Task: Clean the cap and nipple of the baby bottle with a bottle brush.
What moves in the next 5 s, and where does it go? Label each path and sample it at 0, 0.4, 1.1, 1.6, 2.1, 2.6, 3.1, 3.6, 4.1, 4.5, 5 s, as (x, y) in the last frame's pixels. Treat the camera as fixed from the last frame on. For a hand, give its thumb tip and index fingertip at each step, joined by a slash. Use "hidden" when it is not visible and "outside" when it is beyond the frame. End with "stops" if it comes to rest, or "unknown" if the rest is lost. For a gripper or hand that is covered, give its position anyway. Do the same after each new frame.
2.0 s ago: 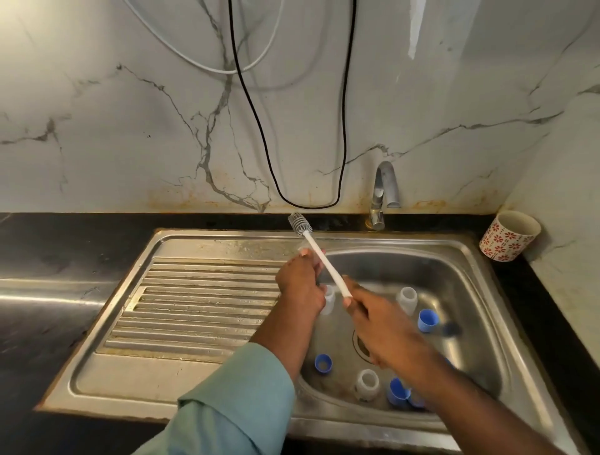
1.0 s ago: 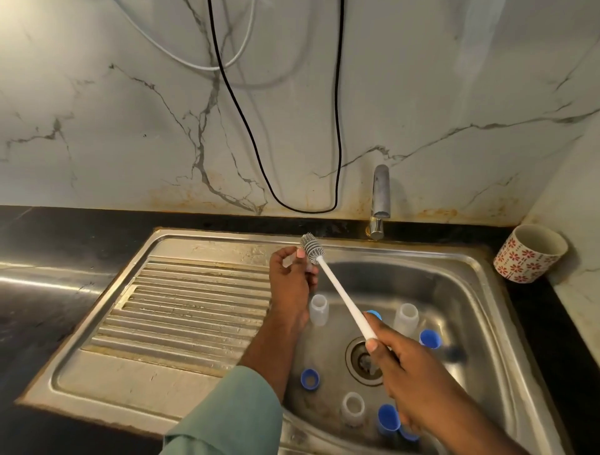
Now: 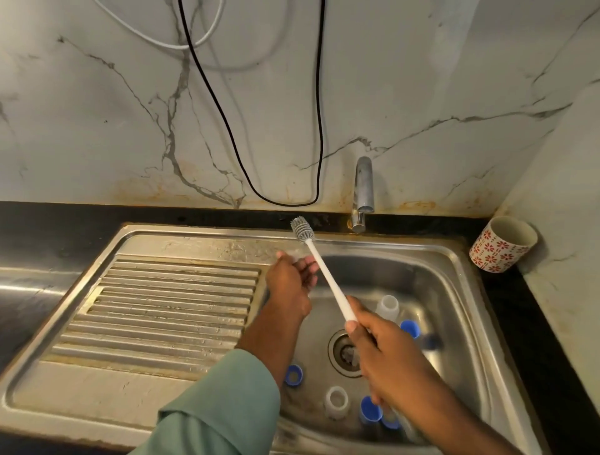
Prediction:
white and grey bottle brush: (347, 311) (355, 327) (355, 336) (355, 339) (354, 335) (357, 341) (366, 353) (377, 328) (383, 337) (414, 346) (475, 372)
clear bottle nipple: (294, 259) (304, 260) (293, 252) (290, 261) (295, 260) (284, 260) (284, 279) (303, 296) (301, 326) (299, 348) (299, 348)
periwinkle blue bottle cap: (409, 330) (409, 330) (409, 330) (409, 330) (409, 330) (409, 330) (409, 330) (409, 330) (409, 330) (409, 330) (364, 310)
left hand: (286, 252)/(302, 255) (307, 255)/(311, 258) (295, 256)/(306, 253) (283, 253)/(312, 257) (290, 252)/(304, 252) (295, 255)/(301, 253) (291, 272)/(296, 268) (315, 298)/(311, 297) (293, 356)/(294, 342) (360, 332)/(359, 328) (410, 336)/(414, 330)
right hand: (347, 319)/(335, 291) (360, 332)/(351, 300) (357, 337)/(344, 312) (359, 339)/(346, 316) (358, 337)/(344, 312) (358, 338)/(346, 312) (369, 359)/(353, 350) (383, 334)/(372, 313) (386, 343)/(375, 327) (417, 352)/(409, 328) (477, 382)/(472, 352)

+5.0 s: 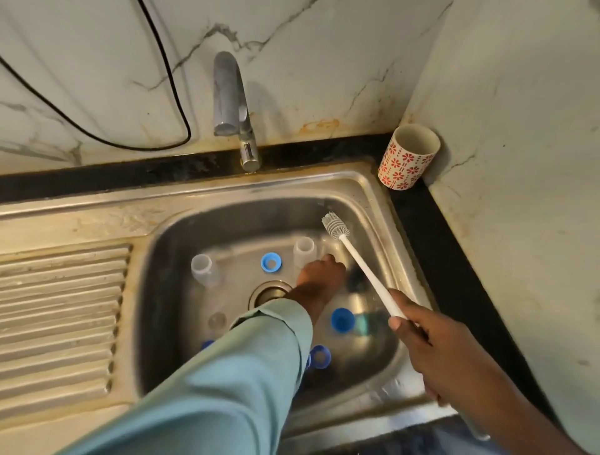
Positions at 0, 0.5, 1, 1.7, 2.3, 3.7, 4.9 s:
white and grey bottle brush: (390, 305) (334, 365) (214, 366) (233, 344) (263, 289) (218, 371) (304, 287)
periwinkle blue bottle cap: (273, 262) (193, 252) (122, 249) (120, 227) (129, 206) (94, 185) (105, 215)
left hand: (329, 275)/(333, 267) (189, 241)/(186, 240) (109, 249)/(114, 234) (110, 224)/(115, 214) (114, 205)/(117, 190) (87, 137)/(78, 155) (93, 173)/(82, 187)
right hand: (392, 316)/(386, 283) (347, 379)/(324, 325) (234, 385)/(194, 364) (243, 361)/(218, 319) (272, 310)/(263, 286) (236, 392)/(206, 376) (320, 318)/(334, 283)

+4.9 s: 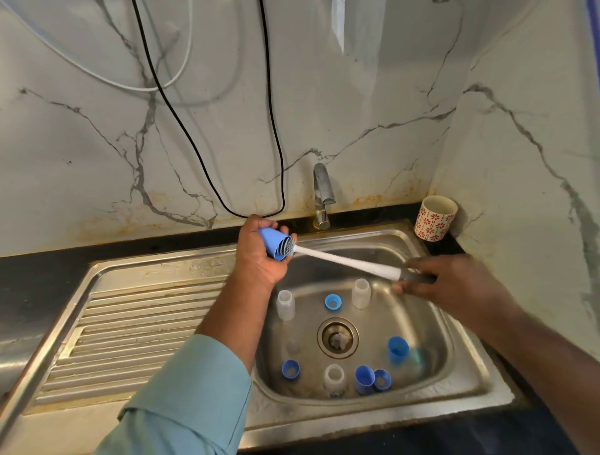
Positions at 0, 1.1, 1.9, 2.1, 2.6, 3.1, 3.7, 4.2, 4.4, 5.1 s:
white and grey bottle brush: (382, 271) (359, 294) (350, 302) (339, 294) (321, 267) (341, 265) (378, 260) (332, 292) (310, 303) (297, 301)
periwinkle blue bottle cap: (275, 242) (261, 248) (243, 252) (240, 234) (221, 243) (246, 243) (280, 233) (250, 247) (234, 250) (233, 247)
left hand: (274, 221)/(275, 226) (260, 219)/(256, 222) (239, 226)/(237, 233) (236, 210)/(233, 218) (223, 222)/(223, 224) (249, 220)/(247, 223) (280, 221)/(290, 228) (233, 230)/(250, 233) (216, 233)/(233, 239) (229, 232)/(236, 237)
right hand: (393, 283)/(397, 271) (382, 307)/(376, 312) (370, 312)/(367, 313) (359, 308)/(355, 288) (333, 276)/(333, 260) (358, 279)/(362, 260) (395, 272)/(394, 264) (347, 307)/(343, 317) (320, 318)/(321, 333) (302, 311)/(309, 335)

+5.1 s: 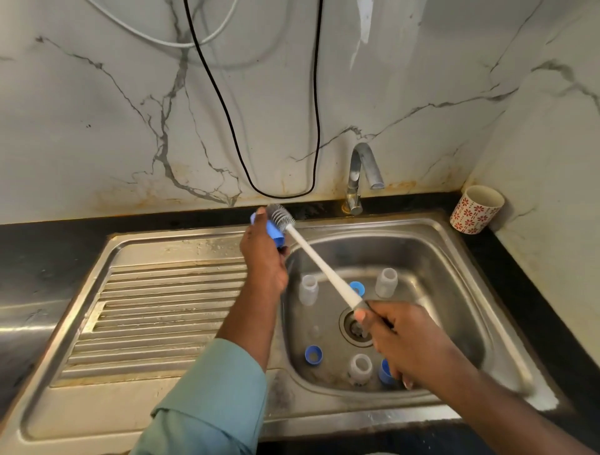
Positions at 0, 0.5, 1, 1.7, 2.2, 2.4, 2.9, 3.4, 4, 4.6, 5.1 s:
white and grey bottle brush: (349, 296) (331, 308) (334, 297) (357, 316) (355, 335) (349, 330) (346, 327) (346, 315) (346, 312) (353, 306) (358, 320)
periwinkle blue bottle cap: (270, 230) (244, 228) (263, 232) (295, 260) (283, 274) (279, 270) (280, 270) (284, 268) (279, 255) (287, 253) (289, 261)
left hand: (267, 213)/(272, 219) (246, 208)/(246, 220) (265, 210)/(262, 223) (301, 243)/(292, 255) (277, 254)/(284, 266) (292, 254)/(279, 267) (274, 254)/(281, 259) (282, 247)/(287, 256) (277, 236)/(280, 248) (297, 237)/(290, 248) (292, 243)/(293, 252)
right hand: (356, 307)/(362, 332) (339, 318)/(352, 348) (343, 311)/(350, 337) (365, 325)/(366, 343) (360, 343)/(362, 362) (353, 335)/(356, 355) (350, 331)/(357, 353) (352, 322)/(360, 344) (350, 316)/(360, 337) (356, 312)/(364, 332) (360, 326)/(365, 348)

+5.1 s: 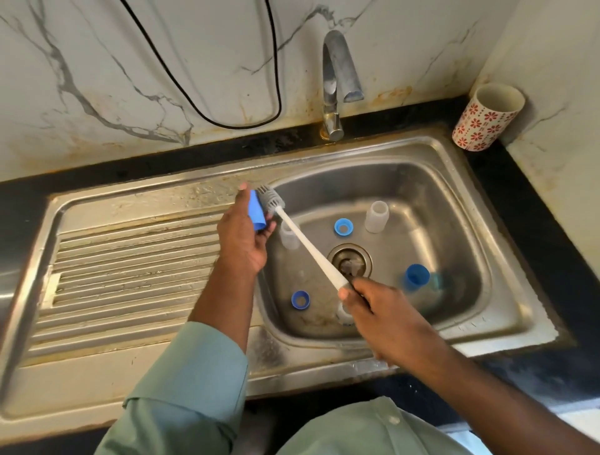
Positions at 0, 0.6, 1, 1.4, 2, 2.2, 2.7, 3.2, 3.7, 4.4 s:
white and grey bottle brush: (335, 277) (332, 277) (330, 288) (332, 272) (344, 271) (343, 275) (344, 276) (333, 293) (334, 269) (361, 277)
periwinkle blue bottle cap: (254, 209) (254, 218) (242, 228) (257, 216) (270, 205) (272, 209) (273, 208) (238, 209) (261, 206) (259, 217)
left hand: (254, 188)/(258, 198) (253, 199)/(258, 210) (244, 211)/(234, 221) (262, 195)/(258, 211) (266, 193)/(270, 193) (269, 185)/(268, 196) (272, 194)/(272, 203) (243, 184)/(243, 200) (252, 183)/(267, 197) (271, 195)/(276, 202)
right hand: (338, 284)/(343, 307) (339, 288)/(345, 309) (335, 293)/(341, 313) (341, 282)/(345, 305) (350, 282)/(352, 304) (348, 285)/(349, 305) (347, 284)/(350, 306) (339, 299)/(342, 320) (342, 278)/(343, 297) (370, 293)/(379, 317)

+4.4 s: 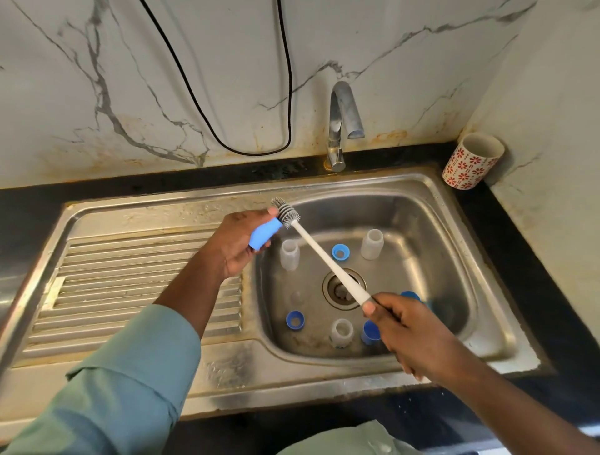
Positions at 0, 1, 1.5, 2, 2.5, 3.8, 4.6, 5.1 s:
white and grey bottle brush: (356, 291) (453, 265) (467, 256) (469, 280) (397, 294) (345, 297) (342, 320) (380, 299)
periwinkle blue bottle cap: (265, 233) (353, 265) (381, 275) stops
deep azure blue bottle cap: (410, 297) (410, 297) (410, 297) (361, 278) (289, 259) (250, 226) (247, 230) (266, 224)
left hand: (277, 213)/(282, 220) (384, 277)/(389, 270) (410, 301)/(418, 272) (369, 275)/(358, 272) (295, 253)/(297, 257) (238, 217)/(225, 208) (233, 225)/(221, 213) (254, 218)/(244, 208)
right hand: (364, 306)/(371, 329) (462, 275)/(466, 295) (475, 265)/(473, 278) (480, 293)/(481, 306) (416, 310)/(415, 303) (356, 313)/(356, 309) (360, 328)/(363, 354) (395, 309)/(392, 318)

